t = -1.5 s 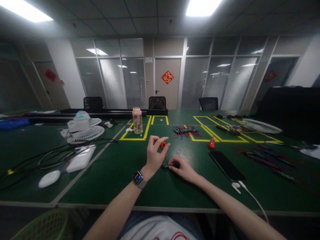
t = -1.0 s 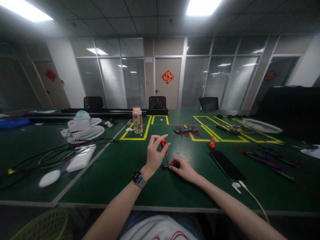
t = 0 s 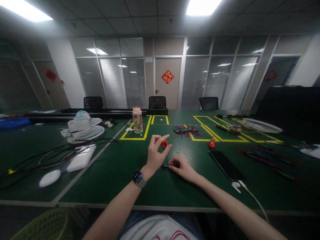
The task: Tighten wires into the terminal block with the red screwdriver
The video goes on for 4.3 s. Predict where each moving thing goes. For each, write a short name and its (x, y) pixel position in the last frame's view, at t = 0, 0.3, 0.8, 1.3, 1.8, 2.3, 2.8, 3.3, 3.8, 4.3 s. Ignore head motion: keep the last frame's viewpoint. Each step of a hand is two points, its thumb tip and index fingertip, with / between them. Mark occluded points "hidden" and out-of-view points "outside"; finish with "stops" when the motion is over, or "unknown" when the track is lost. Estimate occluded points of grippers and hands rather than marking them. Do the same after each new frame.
left hand: (169, 144)/(168, 135) (163, 141)/(166, 132) (163, 141)/(165, 131) (164, 141)/(167, 133) (163, 141)/(166, 133) (164, 141)/(166, 134) (168, 143)/(169, 135) (165, 145)/(169, 134) (164, 143)/(168, 134) (164, 141)/(167, 133)

